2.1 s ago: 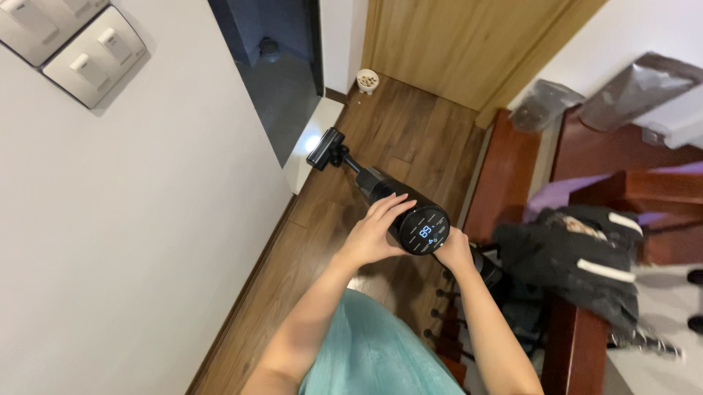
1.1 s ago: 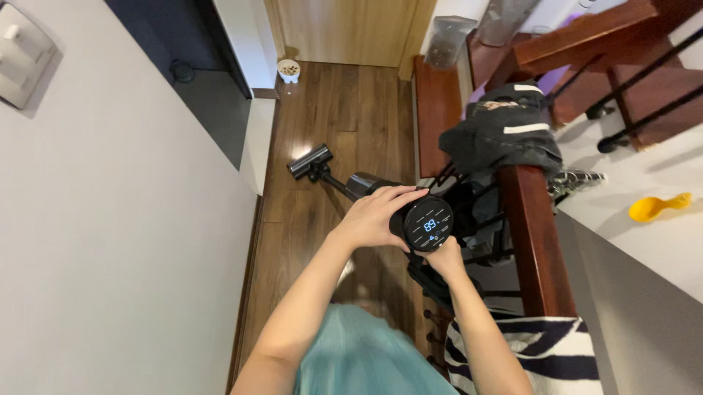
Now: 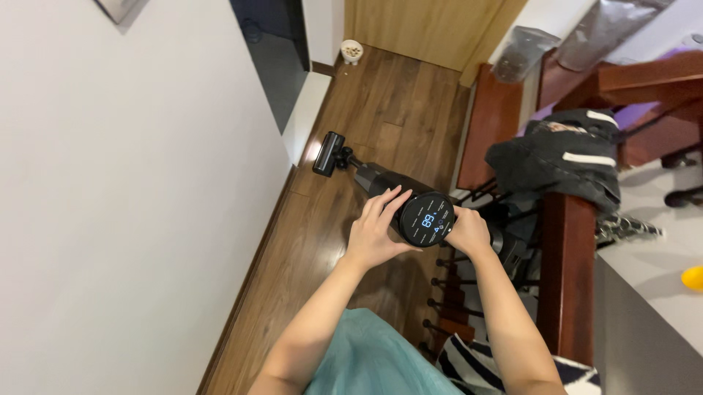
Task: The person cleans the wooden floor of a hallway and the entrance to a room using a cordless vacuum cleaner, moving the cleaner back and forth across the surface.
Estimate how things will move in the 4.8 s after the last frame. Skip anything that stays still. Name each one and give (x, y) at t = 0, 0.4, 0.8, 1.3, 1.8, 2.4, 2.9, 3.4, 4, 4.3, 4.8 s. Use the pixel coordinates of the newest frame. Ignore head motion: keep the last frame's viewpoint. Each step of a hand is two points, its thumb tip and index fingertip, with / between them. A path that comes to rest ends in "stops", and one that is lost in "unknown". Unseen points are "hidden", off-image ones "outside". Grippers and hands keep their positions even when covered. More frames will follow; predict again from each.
black cordless stick vacuum cleaner: (402, 194) (401, 188) (402, 186) (401, 186) (393, 185) (389, 186) (383, 183) (384, 183) (387, 185) (386, 184) (391, 180)
left hand: (419, 250)/(408, 191) (417, 246)/(408, 189) (416, 242)/(406, 186) (414, 242)/(410, 184) (406, 241)/(401, 185) (398, 239)/(393, 187) (391, 236)/(389, 184) (393, 235)/(388, 185) (393, 236)/(395, 184) (394, 237)/(393, 182) (404, 230)/(395, 170)
right hand: (437, 226)/(440, 214) (436, 221)/(439, 209) (434, 221)/(439, 210) (437, 221)/(442, 215) (428, 217)/(434, 209) (419, 216)/(424, 203) (413, 215)/(416, 205) (414, 214)/(416, 202) (418, 220)/(422, 210) (420, 215)/(423, 207) (422, 212)/(427, 202)

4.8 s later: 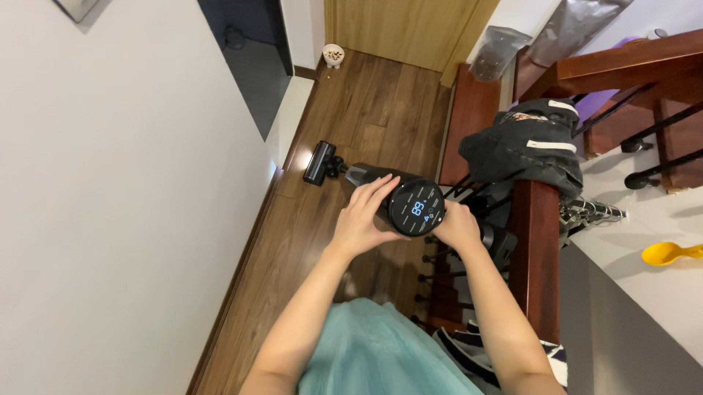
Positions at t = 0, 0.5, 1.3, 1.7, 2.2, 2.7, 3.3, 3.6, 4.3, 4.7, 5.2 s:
black cordless stick vacuum cleaner: (393, 189) (389, 181) (377, 140) (370, 111) (358, 112) (283, 171) (283, 219) (280, 235) (254, 268) (255, 332) outside
left hand: (406, 240)/(396, 179) (407, 225)/(395, 159) (392, 162)/(360, 91) (385, 127)/(345, 72) (386, 123)/(323, 85) (321, 167)/(240, 157) (328, 198)/(246, 217) (338, 204)/(245, 219) (311, 235)/(250, 262) (319, 302)/(273, 357) (266, 378)/outside
right hand: (426, 221)/(431, 211) (422, 212)/(430, 204) (423, 158)/(421, 142) (416, 129)/(415, 122) (405, 117)/(397, 110) (325, 150)/(295, 153) (292, 176)/(260, 203) (290, 190)/(273, 202) (288, 240)/(274, 247) (293, 291)/(265, 301) (244, 356)/(229, 370)

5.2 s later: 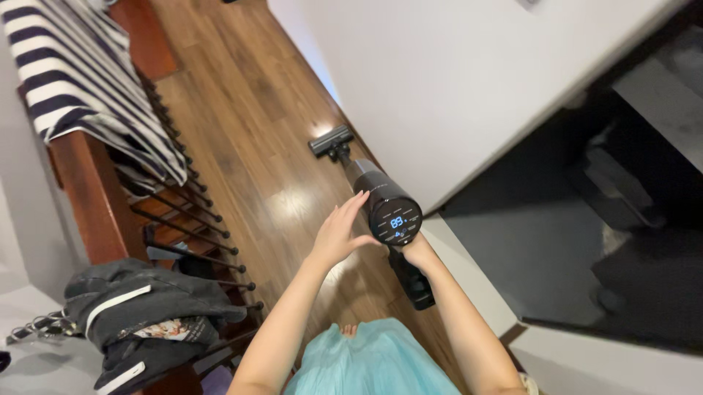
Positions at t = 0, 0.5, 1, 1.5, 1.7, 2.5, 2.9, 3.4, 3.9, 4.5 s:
black cordless stick vacuum cleaner: (382, 197) (373, 132) (351, 99) (310, 65) (300, 49) outside outside outside outside outside
left hand: (377, 245)/(365, 193) (389, 177)/(363, 126) (368, 132)/(347, 83) (318, 91)/(301, 46) (306, 74)/(288, 29) (280, 11)/outside outside outside outside outside
right hand: (393, 244)/(393, 232) (382, 185)/(384, 172) (361, 154)/(359, 142) (324, 122)/(326, 112) (312, 108)/(315, 102) (288, 52)/(289, 49) (282, 35)/(283, 29) (278, 26)/(280, 21) stops

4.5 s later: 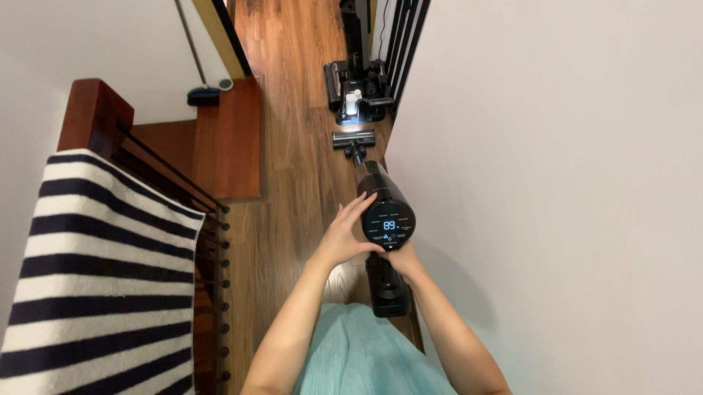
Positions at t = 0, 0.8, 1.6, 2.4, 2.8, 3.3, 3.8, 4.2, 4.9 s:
black cordless stick vacuum cleaner: (381, 194) (392, 253) (395, 303) (415, 337) (408, 307) (387, 276) (367, 236) (345, 207) (337, 179)
left hand: (382, 253)/(374, 195) (395, 328)/(379, 265) (395, 394)/(376, 327) outside/(396, 354) (428, 394)/(382, 333) (417, 346)/(359, 311) (376, 304)/(358, 246) (346, 265)/(330, 209) (333, 228)/(321, 175)
right hand: (378, 251)/(377, 239) (389, 297)/(394, 281) (392, 339)/(396, 325) (424, 374)/(430, 356) (434, 345)/(436, 333) (430, 305)/(424, 295) (377, 278)/(377, 262) (354, 253)/(356, 239) (346, 229)/(348, 219)

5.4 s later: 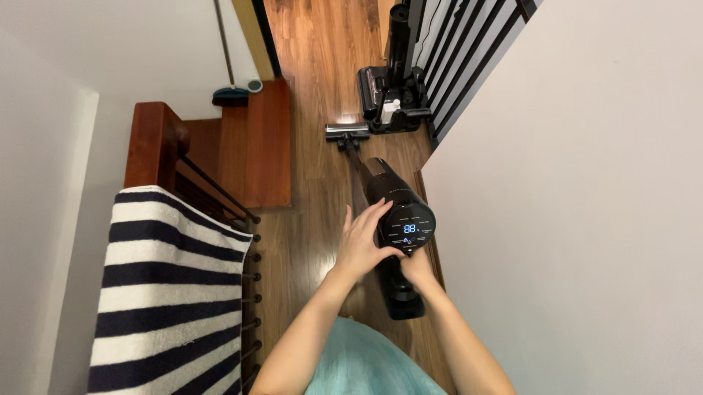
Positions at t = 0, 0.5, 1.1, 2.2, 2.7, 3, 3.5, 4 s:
black cordless stick vacuum cleaner: (395, 200) (387, 180) (376, 136) (361, 82) (359, 100) (358, 127) (358, 174) (372, 234)
left hand: (403, 257)/(388, 202) (395, 231)/(373, 182) (376, 176)/(368, 127) (361, 109)/(353, 67) (361, 133)/(347, 88) (356, 168)/(343, 120) (354, 227)/(338, 176) (371, 302)/(356, 247)
right hand: (400, 251)/(398, 238) (398, 229)/(397, 217) (375, 185)/(378, 175) (361, 132)/(368, 122) (363, 150)/(365, 136) (361, 177)/(362, 165) (364, 223)/(365, 212) (377, 277)/(378, 266)

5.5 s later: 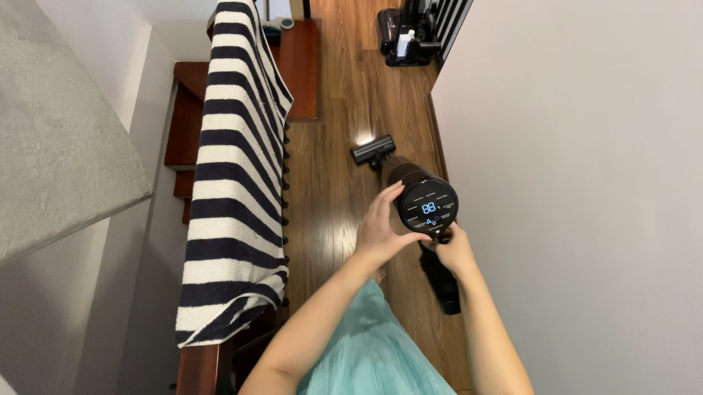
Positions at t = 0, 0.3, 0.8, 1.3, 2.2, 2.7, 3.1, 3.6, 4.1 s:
black cordless stick vacuum cleaner: (415, 188) (410, 175) (397, 141) (401, 111) (383, 31) (374, 0) outside outside outside
left hand: (428, 239)/(400, 186) (425, 218)/(385, 178) (410, 176)/(377, 139) (412, 142)/(402, 95) (388, 49)/(380, 5) (377, 11)/outside outside outside outside
right hand: (423, 241)/(430, 225) (430, 220)/(441, 194) (414, 189)/(423, 168) (401, 164)/(405, 153) (384, 88)/(386, 82) (376, 57)/(380, 50) (375, 39)/(380, 31) (373, 27)/(376, 14) (375, 42)/(379, 32)

